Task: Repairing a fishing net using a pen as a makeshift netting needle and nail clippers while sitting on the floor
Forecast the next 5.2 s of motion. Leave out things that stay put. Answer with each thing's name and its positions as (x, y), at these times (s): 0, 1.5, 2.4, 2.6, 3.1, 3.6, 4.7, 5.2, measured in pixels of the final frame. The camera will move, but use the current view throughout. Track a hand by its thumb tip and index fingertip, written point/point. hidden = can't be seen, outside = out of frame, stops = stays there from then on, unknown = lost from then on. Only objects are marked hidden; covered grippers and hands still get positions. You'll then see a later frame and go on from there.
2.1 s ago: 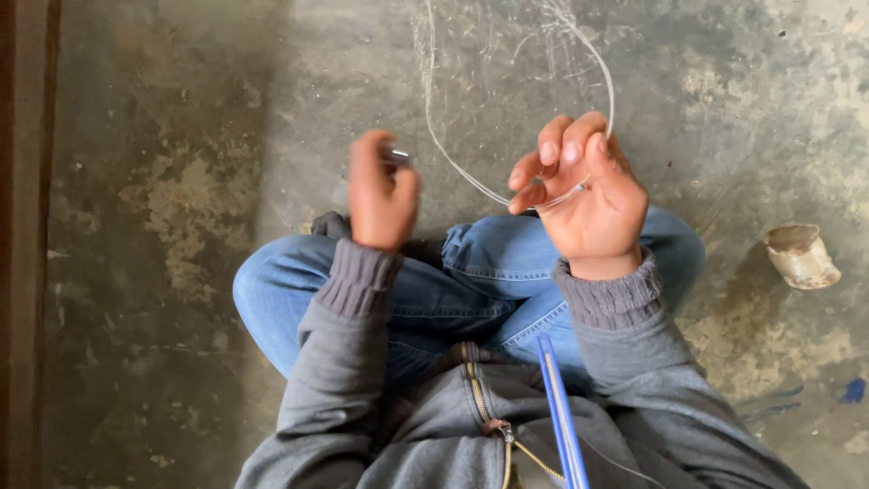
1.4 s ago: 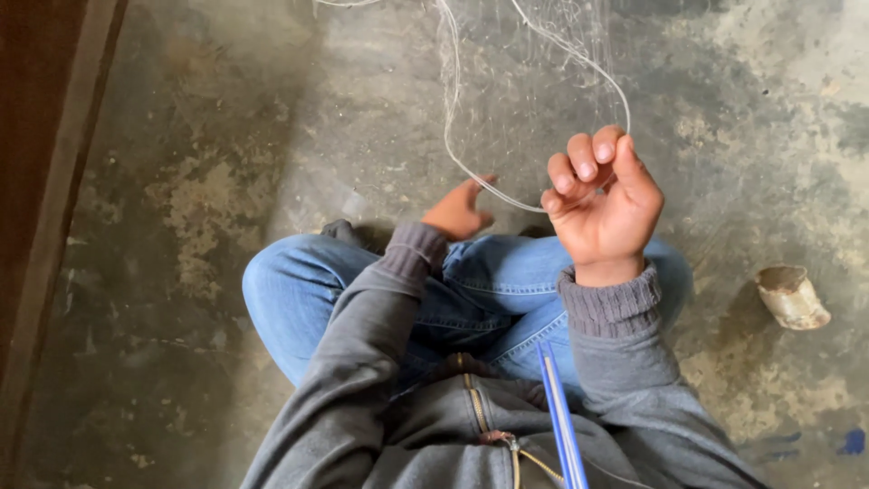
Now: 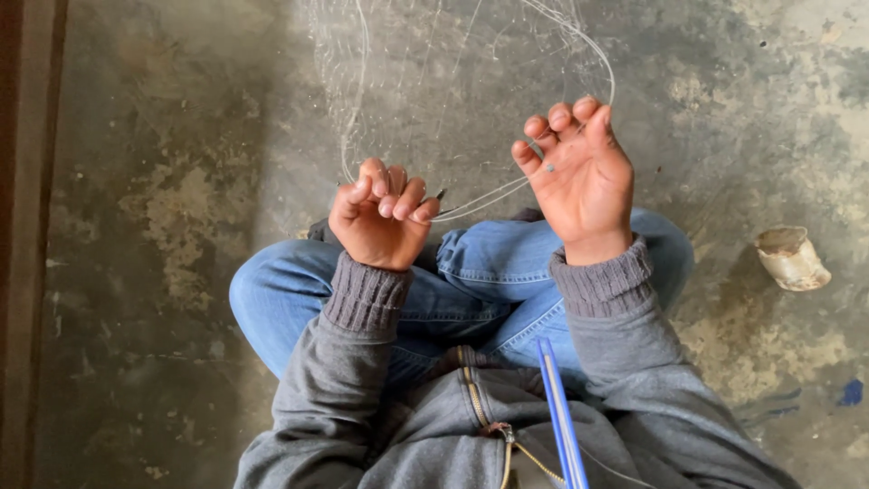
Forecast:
blue plastic netting needle: (562, 414) (562, 414) (562, 414) (562, 414) (562, 414) (562, 414) (644, 323) (454, 142)
clear fishing net with white edge cord: (475, 109) (447, 110) (414, 106) (400, 105) (433, 106) (431, 101) (463, 86) (452, 80)
left hand: (364, 185)/(376, 195) (394, 191)/(397, 181) (408, 205)/(410, 198) (415, 206)/(418, 195) (413, 198)/(416, 184) (413, 197)/(416, 183) (619, 308)/(613, 320) (458, 176)/(482, 141)
right hand: (606, 113)/(580, 113) (564, 96)/(541, 113) (554, 113)/(451, 97) (519, 157)/(400, 156) (492, 144)/(492, 137) (477, 159)/(470, 133) (483, 165)/(480, 158) (456, 173)/(464, 176)

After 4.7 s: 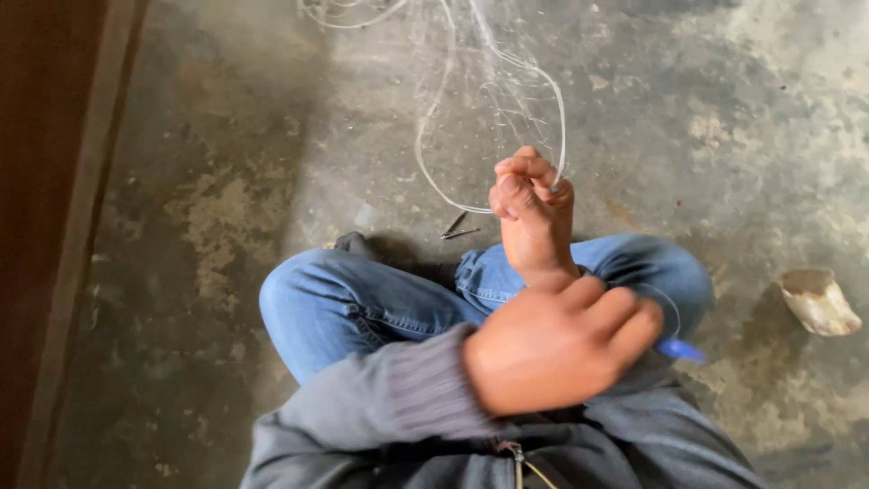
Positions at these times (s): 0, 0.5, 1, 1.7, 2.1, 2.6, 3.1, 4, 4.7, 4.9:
blue plastic netting needle: (659, 345) (481, 160) (447, 195) (458, 237) (382, 248) (352, 258) (338, 253) (504, 183) (476, 170) (494, 193)
clear fishing net with white edge cord: (492, 109) (482, 103) (485, 124) (488, 130) (487, 132) (492, 134) (489, 136) (482, 125) stops
left hand: (631, 318)/(625, 329) (485, 182)/(508, 153) (456, 204)/(476, 199) (468, 239)/(476, 228) (422, 232)/(422, 217) (393, 240)/(392, 236) (367, 243)/(365, 228) (489, 198)/(489, 164) (476, 170)/(484, 150) (489, 188)/(497, 192)
right hand: (506, 181)/(504, 175) (481, 187)/(488, 190) (496, 193)/(488, 185) (494, 187)/(486, 180) (496, 177)/(490, 172) (503, 173)/(495, 171) (499, 178)/(491, 175) (480, 207)/(505, 224) (477, 181)/(477, 196) (472, 185)/(474, 197)

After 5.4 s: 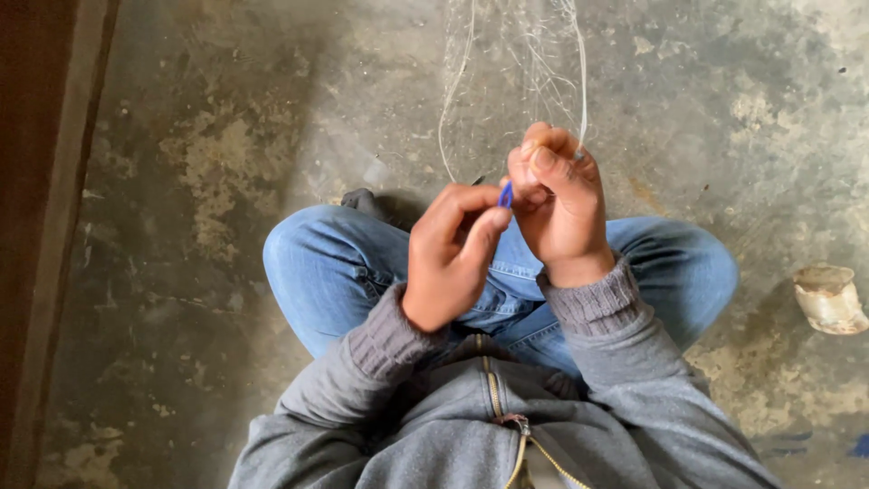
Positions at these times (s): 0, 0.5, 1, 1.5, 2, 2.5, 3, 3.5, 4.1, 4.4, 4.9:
blue plastic netting needle: (504, 201) (486, 180) (488, 223) (459, 230) (449, 286) (469, 306) (490, 227) (504, 184) (507, 179) (529, 183) (467, 341)
clear fishing net with white edge cord: (516, 88) (521, 89) (523, 89) (528, 94) (521, 97) (526, 98) (524, 101) (532, 96) (514, 101) (520, 101) (530, 102)
left hand: (505, 209)/(506, 194) (497, 181)/(503, 161) (495, 227)/(510, 201) (477, 235)/(476, 215) (447, 279)/(492, 273) (480, 290)/(520, 296) (494, 239)/(493, 211) (498, 185)/(504, 174) (502, 184)/(512, 171) (528, 198)/(523, 167) (481, 349)/(488, 319)
right hand: (536, 156)/(527, 152) (531, 163)/(526, 163) (541, 162)/(530, 169) (539, 161)/(535, 164) (540, 160)/(535, 168) (545, 175)/(539, 159) (608, 168)/(547, 166) (584, 156)/(543, 172) (585, 148)/(549, 162) (582, 159)/(538, 172) (546, 173)/(518, 164)

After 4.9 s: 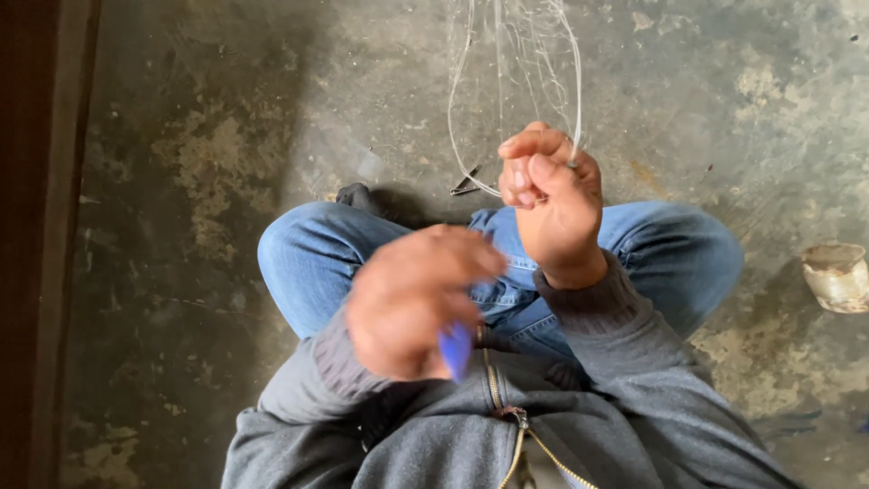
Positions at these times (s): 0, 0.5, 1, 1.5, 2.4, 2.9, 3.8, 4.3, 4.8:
blue plastic netting needle: (454, 344) (401, 239) (317, 320) (504, 367) (523, 195) (357, 211) (502, 283) (430, 151) (418, 162)
clear fishing net with white edge cord: (516, 88) (511, 89) (522, 88) (526, 78) (511, 75) (526, 83) (512, 87) (532, 76) (501, 82)
left hand: (466, 353)/(476, 319) (427, 248)/(451, 248) (379, 327)/(386, 321) (514, 402)/(532, 347) (519, 191)/(534, 188) (363, 223)/(369, 199) (488, 272)/(509, 274) (465, 153)/(463, 164) (450, 165)/(452, 175)
right hand: (536, 162)/(507, 154) (508, 180)/(502, 153) (515, 161)/(512, 150) (508, 150)/(517, 144) (547, 153)/(527, 190) (509, 162)/(508, 154) (527, 153)/(523, 141) (629, 107)/(586, 105) (592, 98)/(544, 94)

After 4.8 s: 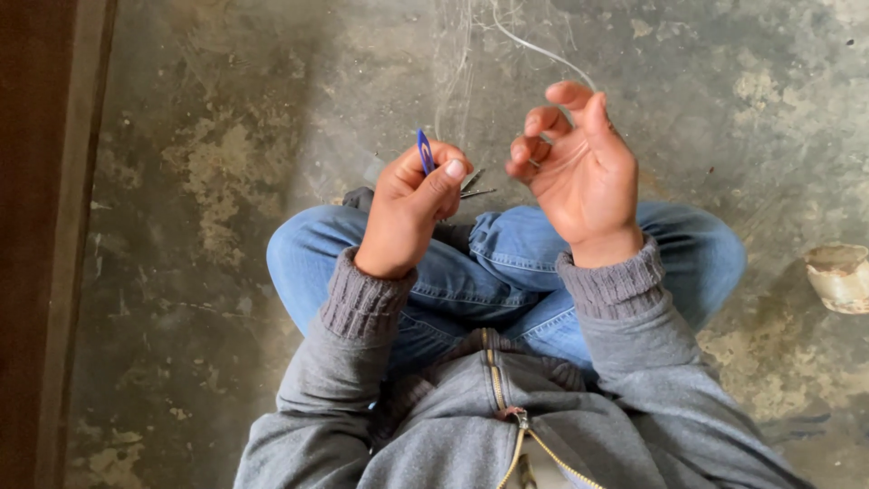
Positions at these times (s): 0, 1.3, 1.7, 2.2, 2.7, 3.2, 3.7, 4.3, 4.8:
blue plastic netting needle: (428, 163) (466, 358) (453, 240) (509, 179) (531, 141) (145, 77) (31, 193) (509, 173) (513, 207)
clear fishing net with white edge cord: (509, 84) (566, 95) (572, 96) (565, 92) (544, 73) (513, 94) (526, 76) (538, 68) (518, 73)
left hand: (459, 165)/(460, 176) (523, 353)/(544, 357) (469, 252)/(451, 195) (515, 179)/(506, 174) (544, 142)/(546, 124) (447, 111)/(462, 89) (405, 120)/(420, 82) (501, 176)/(498, 163) (521, 222)/(539, 193)
right hand: (598, 98)/(551, 95) (661, 132)/(613, 142) (653, 138)/(605, 138) (637, 149)/(589, 142) (606, 142)/(560, 159) (570, 156)/(534, 119) (493, 149)/(504, 133) (597, 162)/(586, 152) (589, 179)/(572, 198)

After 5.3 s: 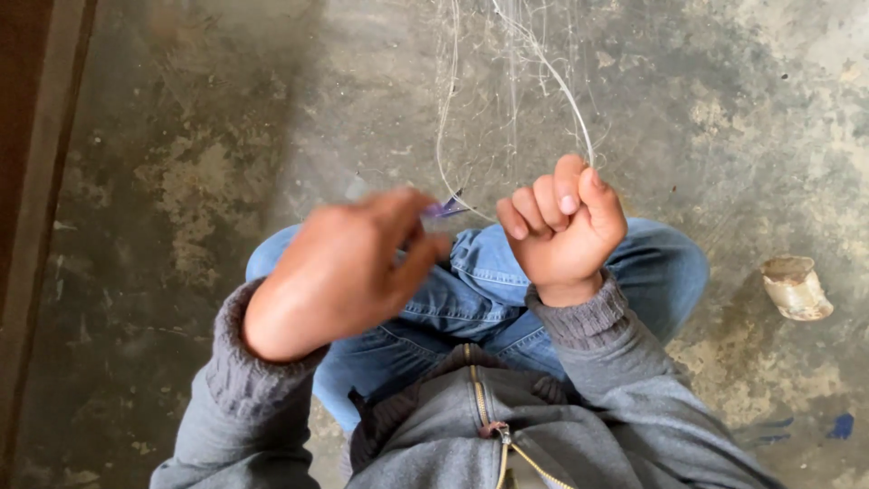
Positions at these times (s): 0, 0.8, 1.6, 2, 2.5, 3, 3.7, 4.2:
blue plastic netting needle: (429, 213) (446, 92) (397, 104) (372, 113) (423, 127) (401, 112) (377, 173) (546, 321)
clear fishing net with white edge cord: (513, 109) (523, 140) (503, 139) (502, 135) (523, 167) (513, 141) (507, 129) (498, 136)
left hand: (446, 243)/(429, 233) (489, 94)/(513, 114) (438, 103)/(466, 118) (414, 118)/(440, 128) (471, 145)/(501, 159) (441, 110)/(474, 123) (410, 191)/(443, 198) (538, 338)/(550, 313)
right hand: (586, 176)/(567, 208) (591, 198)/(568, 238) (569, 228)/(571, 244) (571, 232)/(574, 248) (550, 218)/(549, 238) (558, 239)/(566, 251) (557, 251)/(568, 255) (577, 243)/(568, 249)

